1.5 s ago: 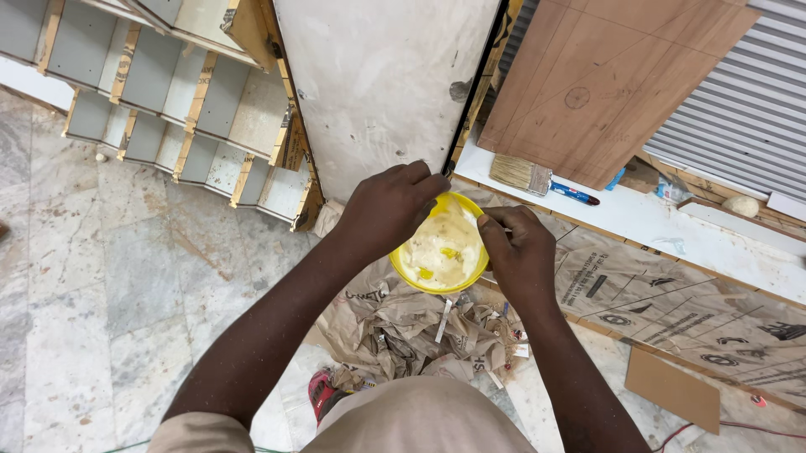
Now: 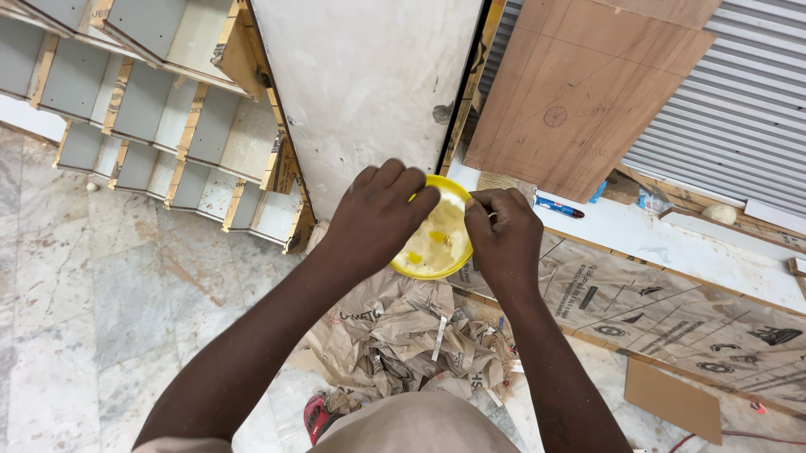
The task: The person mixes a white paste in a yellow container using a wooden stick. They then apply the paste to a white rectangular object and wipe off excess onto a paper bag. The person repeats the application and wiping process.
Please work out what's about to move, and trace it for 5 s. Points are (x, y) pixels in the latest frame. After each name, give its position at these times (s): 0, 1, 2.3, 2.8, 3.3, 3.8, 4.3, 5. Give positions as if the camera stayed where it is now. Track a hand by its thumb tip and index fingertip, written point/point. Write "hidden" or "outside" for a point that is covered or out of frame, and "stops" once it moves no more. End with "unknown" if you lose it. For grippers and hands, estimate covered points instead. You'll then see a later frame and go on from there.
left hand: (416, 214)/(422, 200) (431, 241)/(429, 236) (435, 274)/(406, 189) (434, 271)/(404, 192) (431, 272)/(402, 198) (431, 273)/(402, 194) (430, 271)/(400, 195) (426, 263)/(391, 195)
right hand: (472, 204)/(472, 200) (480, 194)/(480, 193) (459, 228)/(450, 203) (426, 219)/(420, 211) (419, 227)/(408, 229) (430, 228)/(428, 227) (431, 231)/(437, 229) (417, 221)/(410, 210)

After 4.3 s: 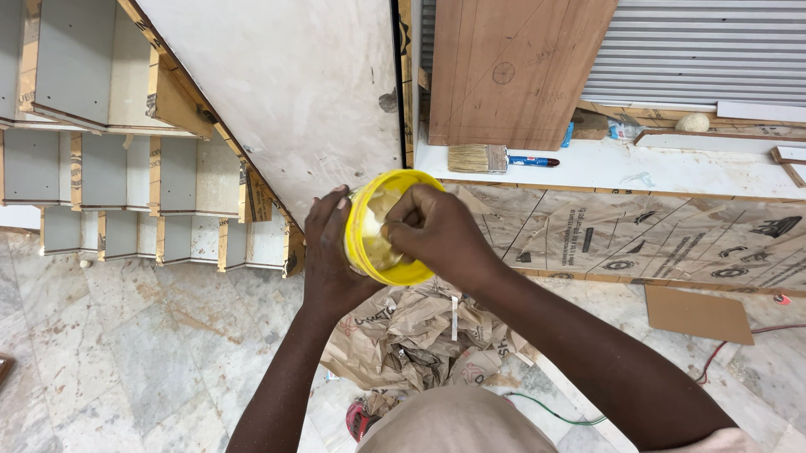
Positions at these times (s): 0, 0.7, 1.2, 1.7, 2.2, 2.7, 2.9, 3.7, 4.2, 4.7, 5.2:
yellow plastic paste container: (397, 228) (391, 224) (393, 228) (398, 227) (371, 219) (371, 227) (374, 226) (338, 215) (316, 266) (360, 290) (391, 295)
small scrap of dried white paste: hidden hidden hidden hidden hidden hidden hidden (358, 208) (467, 227) hidden hidden
left hand: (404, 268)/(345, 205) (398, 261)/(338, 206) (401, 262)/(342, 212) (403, 260)/(344, 210) (389, 247)/(312, 212) (385, 250)/(315, 218) (383, 244)/(316, 218) (370, 249)/(286, 209) (325, 271)/(293, 243) (353, 296)/(292, 268) (391, 305)/(330, 270)
right hand: (389, 230)/(395, 226) (373, 224)/(366, 214) (367, 220)/(362, 226) (365, 229)/(366, 233) (356, 238)/(364, 230) (336, 240)/(330, 237) (331, 239)/(329, 236) (375, 214)/(378, 199) (481, 228)/(500, 217) (470, 274)/(468, 260) (394, 340)/(365, 324)

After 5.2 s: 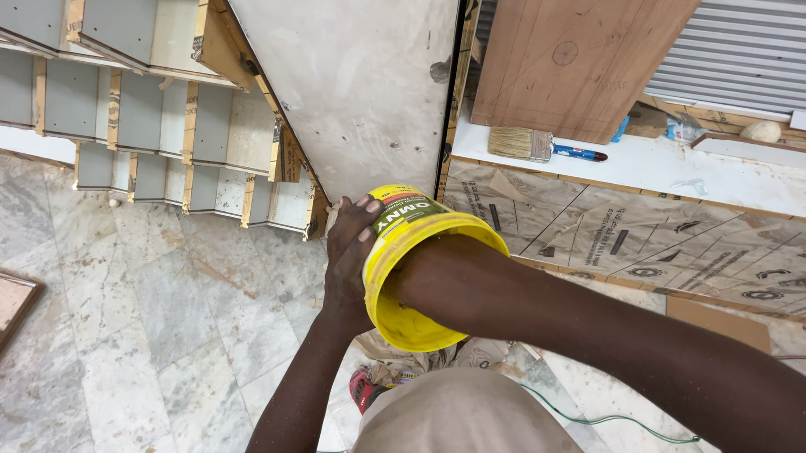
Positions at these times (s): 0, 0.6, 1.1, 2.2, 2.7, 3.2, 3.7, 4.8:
yellow plastic paste container: (428, 267) (442, 275) (438, 277) (439, 278) (440, 276) (439, 274) (438, 273) (433, 268)
left hand: (424, 277)/(370, 232) (435, 286)/(383, 236) (424, 273)/(387, 235) (437, 287)/(388, 235) (437, 296)/(390, 234) (440, 299)/(389, 231) (437, 295)/(387, 232) (433, 282)/(382, 231)
right hand: (424, 313)/(396, 293) (426, 310)/(403, 292) (434, 321)/(415, 303) (429, 321)/(416, 301) (436, 321)/(416, 311) (421, 310)/(398, 303) (418, 313)/(410, 299) (402, 298)/(394, 291)

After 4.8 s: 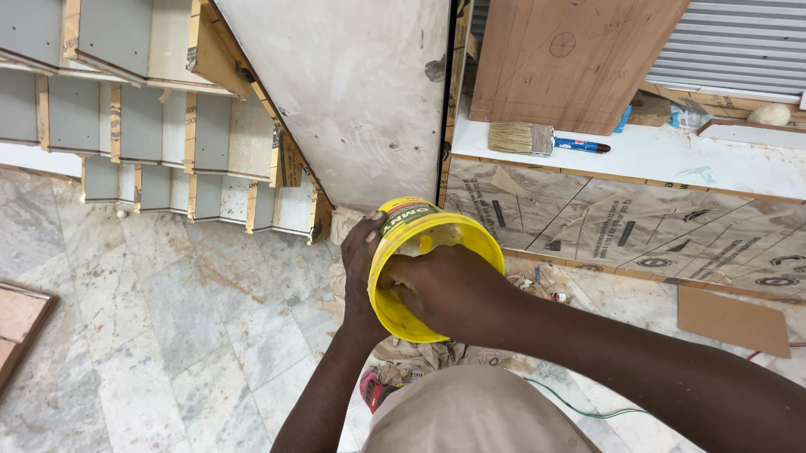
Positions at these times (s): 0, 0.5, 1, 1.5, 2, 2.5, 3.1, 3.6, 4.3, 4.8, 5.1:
yellow plastic paste container: (432, 269) (437, 269) (438, 268) (429, 262) (433, 241) (445, 237) (437, 240) (440, 248) (436, 250) (428, 249) (428, 252)
left hand: (432, 283)/(378, 234) (429, 291)/(382, 234) (432, 283)/(380, 236) (435, 279)/(375, 230) (433, 263)/(377, 218) (442, 263)/(392, 216) (442, 271)/(382, 218) (442, 271)/(387, 225) (441, 278)/(383, 228) (434, 279)/(374, 227) (434, 284)/(378, 228)
right hand: (402, 300)/(394, 293) (398, 309)/(391, 300) (406, 309)/(397, 301) (442, 262)/(431, 236) (413, 277)/(403, 266) (420, 269)/(415, 251) (424, 242)/(421, 236) (412, 275)/(401, 262) (439, 239)/(430, 226) (419, 250)/(425, 244) (422, 239)/(423, 240)

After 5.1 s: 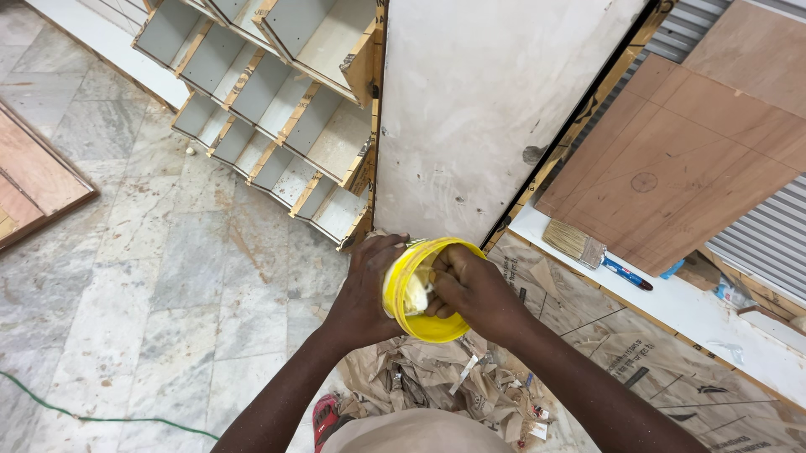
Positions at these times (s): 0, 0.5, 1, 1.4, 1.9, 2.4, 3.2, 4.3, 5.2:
yellow plastic paste container: (435, 289) (418, 295) (383, 304) (392, 310) (408, 285) (411, 276) (423, 293) (432, 295) outside
larger lump of dried white paste: (417, 294) (433, 288) (508, 271) (475, 285) hidden hidden hidden hidden hidden
left hand: (425, 322)/(404, 248) (403, 332)/(391, 259) (377, 333)/(348, 268) (392, 337)/(353, 264) (413, 339)/(366, 253) (420, 345)/(376, 253) (421, 317)/(374, 256) (432, 352)/(404, 271) outside
right hand: (435, 276)/(434, 278) (461, 281)/(464, 282) (531, 267)/(531, 265) (487, 280)/(489, 274) (491, 249)/(496, 251) (510, 248)/(518, 247) (498, 297)/(516, 313) (603, 344)/(603, 341) outside

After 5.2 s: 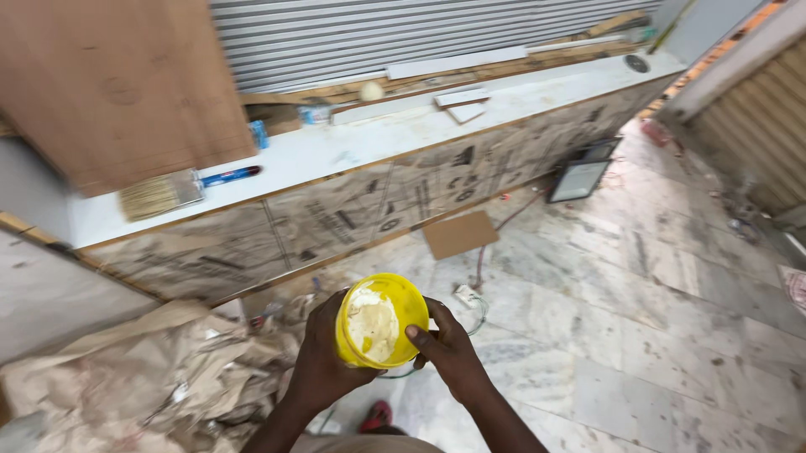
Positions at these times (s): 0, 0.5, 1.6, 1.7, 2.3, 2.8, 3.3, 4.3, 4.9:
yellow plastic paste container: (382, 321) (489, 236) (449, 96) (449, 95) (441, 89) (446, 83) (448, 80) (447, 74) (444, 72)
flat wooden stick with a white face: (461, 97) (461, 97) (461, 97) (481, 94) (492, 95) (496, 63) (459, 82) (458, 82) (446, 91)
left hand: (381, 369)/(361, 297) (480, 271)/(474, 198) (450, 105)/(424, 100) (449, 104)/(425, 102) (435, 96)/(415, 95) (431, 86)/(419, 82) (433, 84)/(424, 81) stops
right hand: (417, 327)/(411, 304) (511, 249)/(511, 234) (487, 94)/(486, 82) (496, 88)/(491, 75) (509, 82)/(505, 72) (522, 48)/(504, 46) (483, 64)/(464, 62) (481, 66)/(462, 64) (460, 77)/(447, 76)

